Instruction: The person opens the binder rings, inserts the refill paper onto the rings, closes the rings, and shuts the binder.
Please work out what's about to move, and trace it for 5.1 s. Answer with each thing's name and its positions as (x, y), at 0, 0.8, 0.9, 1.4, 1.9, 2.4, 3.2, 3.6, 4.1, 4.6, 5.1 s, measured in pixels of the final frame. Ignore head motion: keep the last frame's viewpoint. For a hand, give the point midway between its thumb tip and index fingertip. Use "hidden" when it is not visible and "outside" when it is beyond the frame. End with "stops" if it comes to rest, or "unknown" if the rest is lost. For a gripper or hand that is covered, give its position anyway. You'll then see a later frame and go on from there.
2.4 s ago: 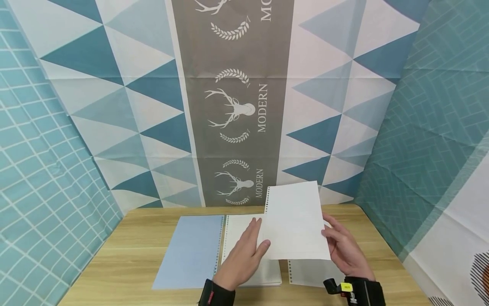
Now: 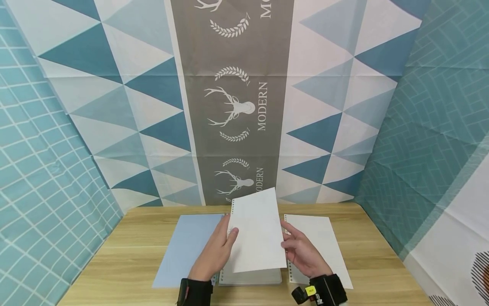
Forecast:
white punched refill sheet: (256, 231) (251, 241) stops
left hand: (228, 222) (228, 226) (228, 227) (233, 233) (227, 237) (227, 238) (229, 242) stops
right hand: (277, 234) (268, 240) (267, 240) (266, 241) (268, 238) (268, 237) (269, 240) (268, 238) stops

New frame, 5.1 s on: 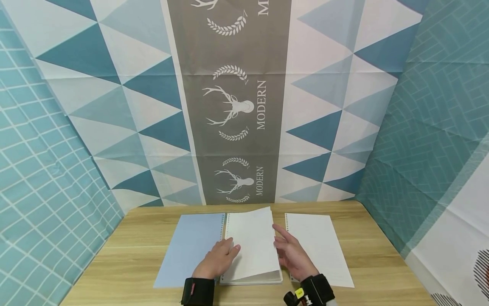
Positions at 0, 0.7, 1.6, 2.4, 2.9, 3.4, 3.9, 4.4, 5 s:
left hand: (232, 245) (234, 249) (234, 253) (232, 254) (234, 252) (261, 256) (302, 294) (303, 299) (301, 299)
right hand: (270, 235) (272, 239) (258, 261) (262, 259) (300, 240) (331, 256) (330, 260) (340, 251) (336, 249)

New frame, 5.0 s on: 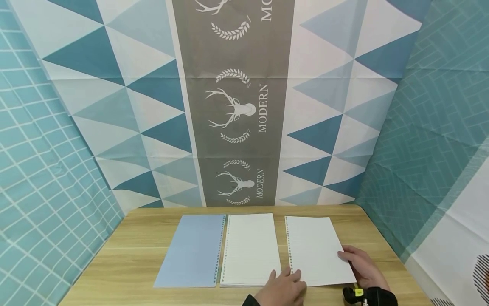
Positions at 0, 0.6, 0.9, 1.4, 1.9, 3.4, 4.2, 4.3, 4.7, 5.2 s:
white punched refill sheet: (316, 249) (315, 244) (316, 242) (312, 233) (300, 227) (251, 242) stops
left hand: (301, 302) (300, 297) (299, 292) (284, 265) (260, 245) (220, 239) (223, 240) (223, 241) (222, 243) (221, 244)
right hand: (336, 252) (337, 250) (338, 245) (334, 238) (321, 231) (268, 244) stops

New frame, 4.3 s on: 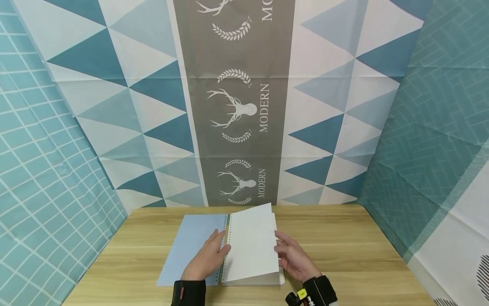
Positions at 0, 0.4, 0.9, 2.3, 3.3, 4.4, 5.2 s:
left hand: (224, 240) (224, 242) (223, 243) (219, 258) (220, 263) (224, 258) (245, 262)
right hand: (270, 241) (270, 242) (271, 241) (269, 241) (274, 242) (272, 241) (259, 266)

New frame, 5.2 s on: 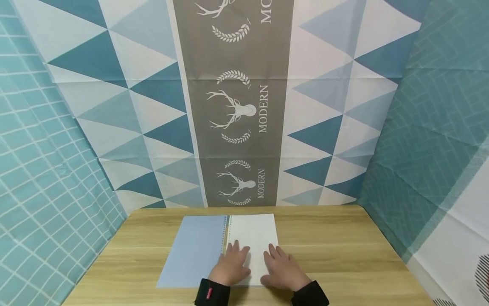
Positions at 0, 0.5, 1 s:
left hand: (245, 263) (259, 274) (256, 272)

